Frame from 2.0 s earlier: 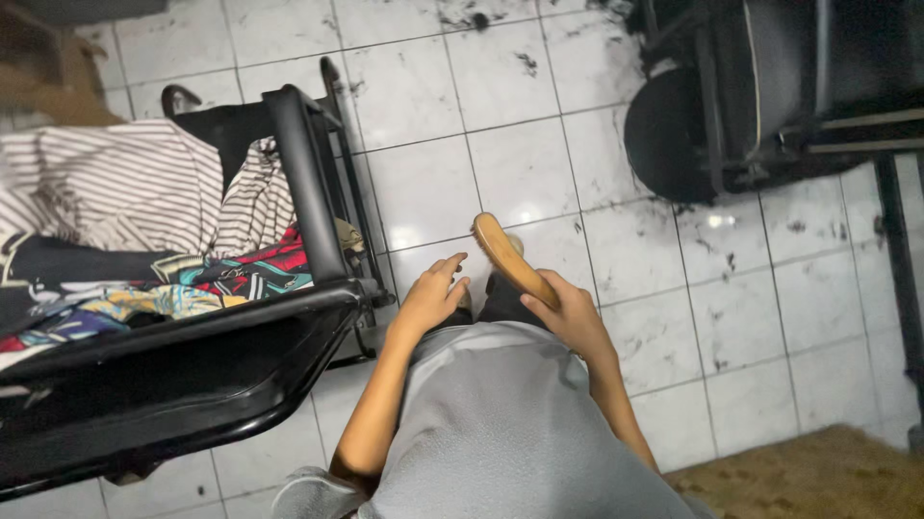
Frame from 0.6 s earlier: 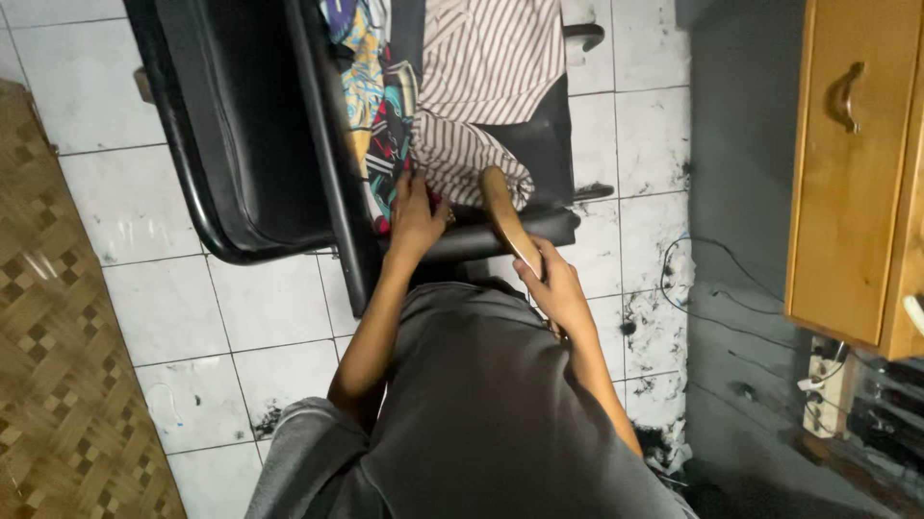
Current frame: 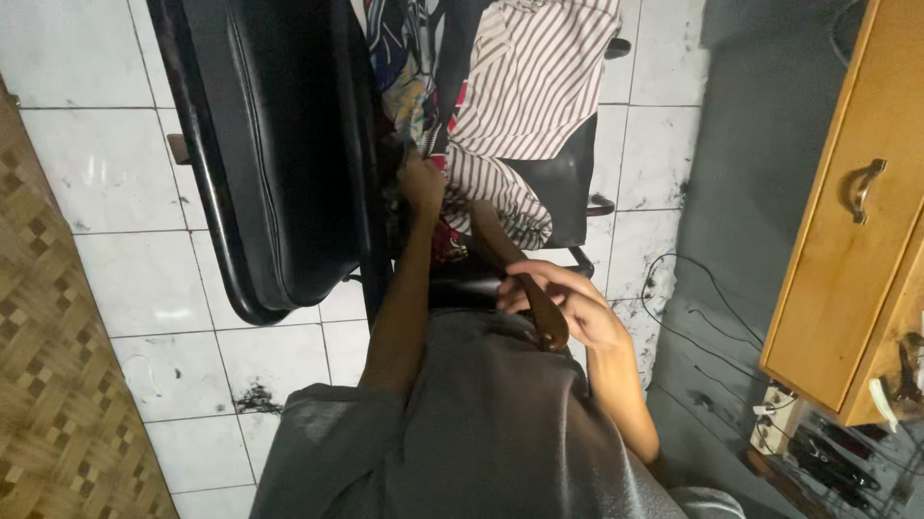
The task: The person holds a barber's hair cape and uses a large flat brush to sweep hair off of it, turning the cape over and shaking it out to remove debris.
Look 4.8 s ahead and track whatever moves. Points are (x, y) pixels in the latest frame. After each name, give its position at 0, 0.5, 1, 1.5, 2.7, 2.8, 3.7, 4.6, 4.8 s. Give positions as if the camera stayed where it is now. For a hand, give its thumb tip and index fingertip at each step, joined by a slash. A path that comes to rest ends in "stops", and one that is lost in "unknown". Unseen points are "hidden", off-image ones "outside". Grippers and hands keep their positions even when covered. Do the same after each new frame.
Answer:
wooden brush with reddish bristles: (513, 259) (666, 409) outside outside outside outside outside outside outside
colorful printed barber cape: (416, 94) (518, 304) outside outside outside outside outside outside outside
left hand: (425, 156)/(423, 150) (558, 340)/(537, 311) (514, 501)/(500, 466) outside outside outside outside outside outside
right hand: (552, 318)/(516, 273) (698, 487)/(696, 487) outside outside outside outside outside/(504, 518) outside outside

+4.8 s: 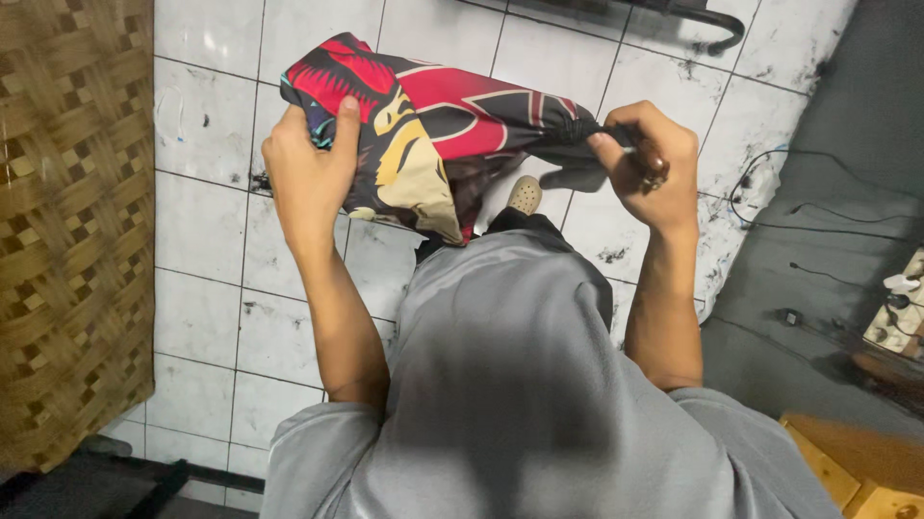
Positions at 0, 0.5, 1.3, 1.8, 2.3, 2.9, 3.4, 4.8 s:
wooden brush with reddish bristles: (651, 170) (583, 226) (664, 298) (701, 127) (650, 329) (649, 320) (768, 153) (699, 198)
colorful printed barber cape: (433, 137) (517, 139) (473, 170) (512, 139) (487, 160) (483, 157) (515, 115) (557, 100)
left hand: (348, 107)/(334, 117) (497, 174)/(506, 143) (396, 249)/(406, 236) (351, 108)/(358, 72) (413, 275)/(403, 263) (438, 237)/(441, 223) unknown
right hand: (586, 142)/(603, 136) (527, 205)/(543, 197) (581, 275)/(583, 263) (698, 114)/(705, 81) (587, 249)/(585, 236) (570, 246)/(570, 227) (731, 85)/(741, 83) (720, 139)/(765, 101)

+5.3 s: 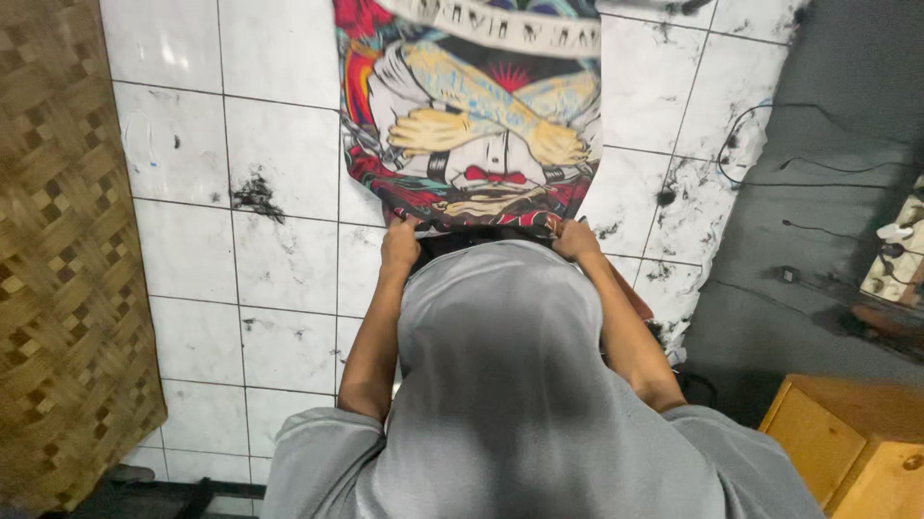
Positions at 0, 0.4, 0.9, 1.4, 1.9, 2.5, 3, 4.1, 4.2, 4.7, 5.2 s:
wooden brush with reddish bristles: (627, 290) (556, 215) (568, 223) (571, 223) (575, 149) (594, 190) (612, 186) (535, 123) (644, 105) (538, 163) (508, 195)
colorful printed barber cape: (474, 123) (471, 134) (488, 137) (502, 141) (487, 151) (489, 144) (516, 138) (498, 172) (523, 173) (444, 217) (457, 216)
left hand: (411, 240)/(418, 221) (438, 208)/(424, 192) (512, 209)/(508, 200) (518, 227)/(518, 210) (492, 264)/(491, 247) (465, 222)/(453, 182) (519, 210)/(520, 200) (519, 210)/(526, 150) (528, 237)/(542, 164) (364, 238)/(373, 165) (426, 188)/(462, 141)
right hand: (550, 240)/(555, 233) (549, 221)/(555, 206) (543, 213)/(544, 192) (533, 215)/(533, 205) (556, 165)/(560, 148) (566, 191)/(544, 180) (575, 182)/(588, 160) (583, 204)/(557, 175) (618, 184)/(562, 167) (544, 178)/(555, 188) (516, 201)/(522, 206)

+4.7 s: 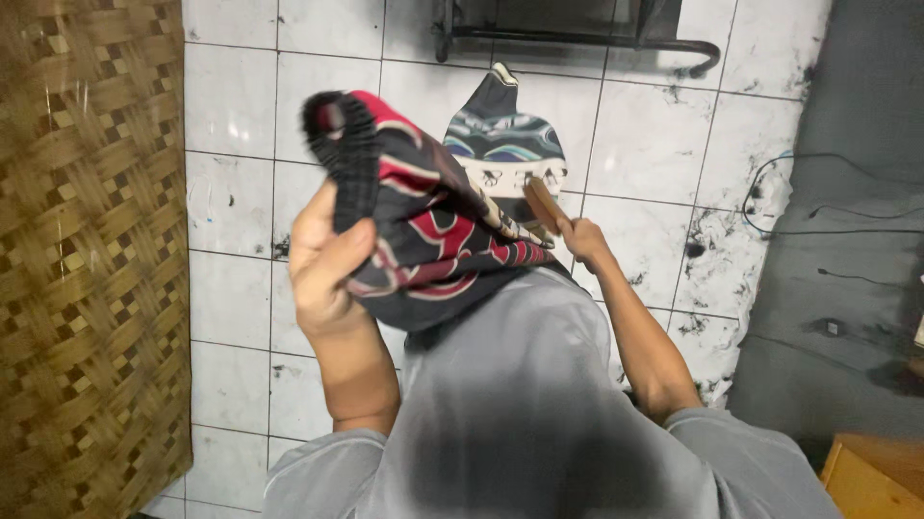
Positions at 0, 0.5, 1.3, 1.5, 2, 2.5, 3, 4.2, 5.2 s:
wooden brush with reddish bristles: (547, 206) (518, 234) (557, 266) (569, 131) (572, 128) (578, 124) (551, 164) (536, 245) (596, 174)
colorful printed barber cape: (440, 216) (453, 218) (475, 206) (476, 204) (447, 198) (453, 162) (439, 162) (427, 175) (500, 209)
left hand: (372, 229)/(384, 173) (427, 192)/(457, 156) (449, 172)/(481, 172) (485, 186)/(486, 151) (452, 139)/(433, 69) (454, 128)/(427, 85) (432, 139)/(422, 110) (394, 123)/(339, 38) (431, 131)/(452, 138)
right hand: (553, 219)/(565, 229) (526, 238)/(533, 244) (540, 241)/(543, 241) (579, 189)/(575, 214) (530, 243)/(539, 242) (564, 235)/(543, 201) (560, 222)/(559, 229) (538, 245)/(542, 239) (600, 232)/(584, 244)

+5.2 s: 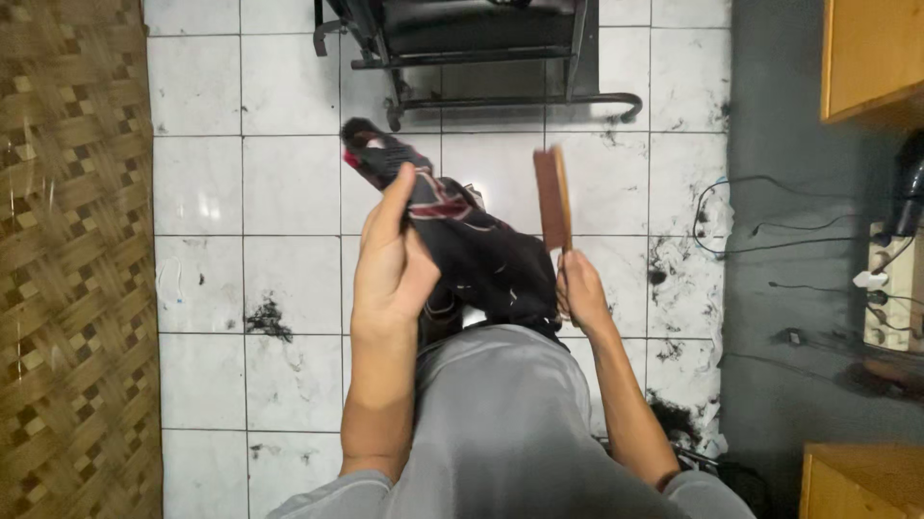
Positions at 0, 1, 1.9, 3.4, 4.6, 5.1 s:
wooden brush with reddish bristles: (556, 212) (519, 160) (511, 164) (507, 200) (515, 217) (489, 265)
colorful printed barber cape: (469, 238) (452, 223) (466, 247) (452, 242) (447, 256) (409, 256)
left hand: (402, 179)/(421, 183) (457, 210)/(444, 211) (518, 302)/(507, 276) (486, 292)/(474, 275) (420, 216)/(455, 170) (369, 230)/(403, 190)
right hand: (569, 261)/(557, 275) (538, 243)/(519, 260) (515, 262)/(517, 237) (489, 272)/(499, 256) (542, 246)/(537, 265) (503, 277)/(516, 287)

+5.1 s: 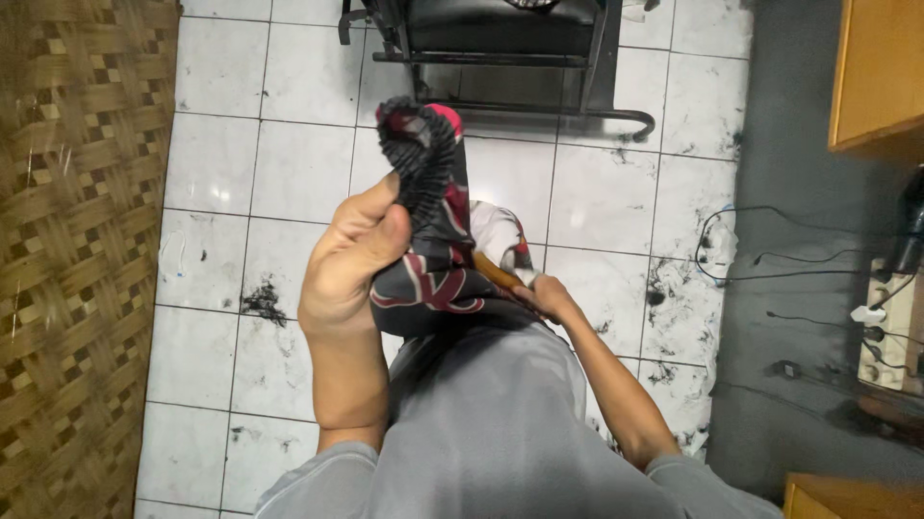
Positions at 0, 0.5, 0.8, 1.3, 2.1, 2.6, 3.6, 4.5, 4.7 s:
wooden brush with reddish bristles: (498, 274) (424, 208) (522, 253) hidden hidden (509, 154) (505, 254) (526, 169) (543, 133)
colorful printed barber cape: (440, 245) (483, 276) (451, 248) (490, 217) (452, 197) (460, 168) (433, 174) (448, 182) (448, 154)
left hand: (406, 216)/(440, 182) (462, 234)/(514, 209) (383, 204)/(432, 161) (487, 206)/(528, 149) (436, 163)/(428, 89) (474, 161)/(430, 97) (419, 149)/(329, 120) (410, 167)/(348, 130) (437, 164)/(370, 120)
right hand: (511, 287)/(522, 299) (526, 266)/(529, 299) (525, 276)/(540, 291) (499, 268)/(498, 274) (502, 297)/(502, 295) (548, 241)/(526, 270) (515, 265)/(522, 282) (540, 217)/(534, 242) (538, 217)/(513, 234)

